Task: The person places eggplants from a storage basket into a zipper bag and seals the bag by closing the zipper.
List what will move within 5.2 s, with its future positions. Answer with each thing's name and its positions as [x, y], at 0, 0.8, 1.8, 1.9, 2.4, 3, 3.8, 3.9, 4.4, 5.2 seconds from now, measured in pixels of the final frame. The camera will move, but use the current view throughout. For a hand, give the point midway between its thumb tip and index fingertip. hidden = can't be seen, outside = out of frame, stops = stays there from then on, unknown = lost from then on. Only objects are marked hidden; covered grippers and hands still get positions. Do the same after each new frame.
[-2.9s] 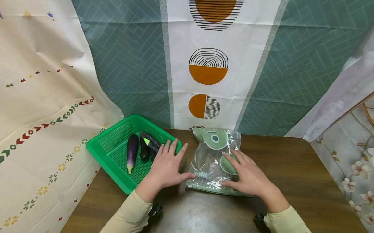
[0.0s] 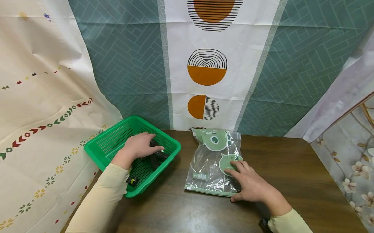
dark wrinkled eggplant: [159, 153] [159, 153] [156, 152] [157, 152] [157, 152] [155, 155] [156, 150] [156, 149] [157, 144] [160, 136]
left hand: [157, 142] [155, 144] [152, 152] [152, 152] [151, 153] [150, 155] [149, 152] [149, 151] [151, 148] [154, 141]

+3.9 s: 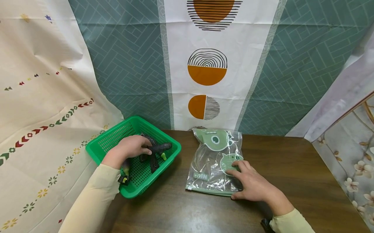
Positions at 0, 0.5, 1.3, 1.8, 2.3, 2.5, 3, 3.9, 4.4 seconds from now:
dark wrinkled eggplant: [157, 149] [158, 144] [160, 136] [164, 133] [168, 129] [172, 130] [180, 132] [197, 145] [202, 150]
left hand: [150, 151] [151, 148] [155, 141] [159, 140] [164, 137] [168, 138] [177, 142] [192, 153] [198, 159]

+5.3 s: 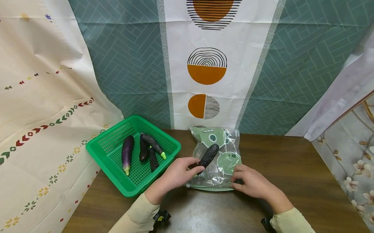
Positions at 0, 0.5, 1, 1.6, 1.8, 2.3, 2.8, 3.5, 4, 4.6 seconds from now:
dark wrinkled eggplant: [207, 159] [210, 164] [214, 171] [216, 179] [215, 180] [215, 183] [212, 183] [210, 182] [208, 179] [206, 176]
left hand: [202, 167] [204, 173] [207, 180] [209, 186] [208, 187] [208, 189] [205, 190] [202, 189] [200, 186] [199, 184]
right hand: [230, 186] [230, 184] [230, 183] [231, 180] [231, 179] [231, 178] [230, 178] [228, 179] stops

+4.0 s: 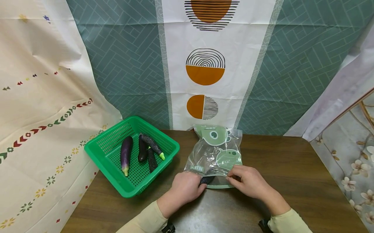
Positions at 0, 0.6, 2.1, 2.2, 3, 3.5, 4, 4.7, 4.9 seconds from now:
dark wrinkled eggplant: [207, 179] [205, 176] [206, 177] [206, 178] [208, 176] [210, 173] [211, 169] [211, 166] [211, 165]
left hand: [198, 187] [197, 185] [203, 193] [203, 194] [203, 197] [204, 197] [207, 192] [208, 188] [208, 188]

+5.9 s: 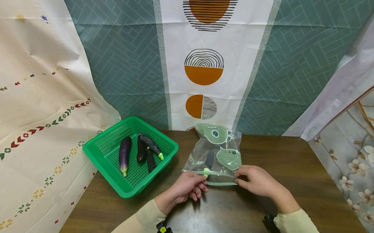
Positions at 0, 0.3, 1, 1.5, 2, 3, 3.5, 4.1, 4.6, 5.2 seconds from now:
left hand: [206, 183] [206, 182] [207, 177] [209, 184] [205, 181] [172, 141] [156, 129] [146, 128] [139, 134] [133, 140]

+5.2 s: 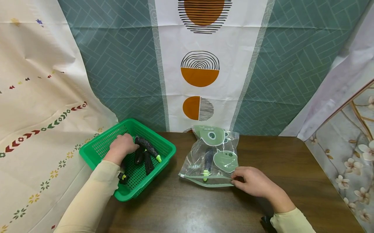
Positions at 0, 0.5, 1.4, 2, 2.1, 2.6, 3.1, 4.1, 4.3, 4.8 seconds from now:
smooth purple eggplant: [120, 156] [120, 156] [123, 159] [124, 156] [125, 155] [126, 153] [127, 147] [129, 138] [131, 134] [135, 130]
left hand: [130, 142] [127, 149] [125, 154] unknown

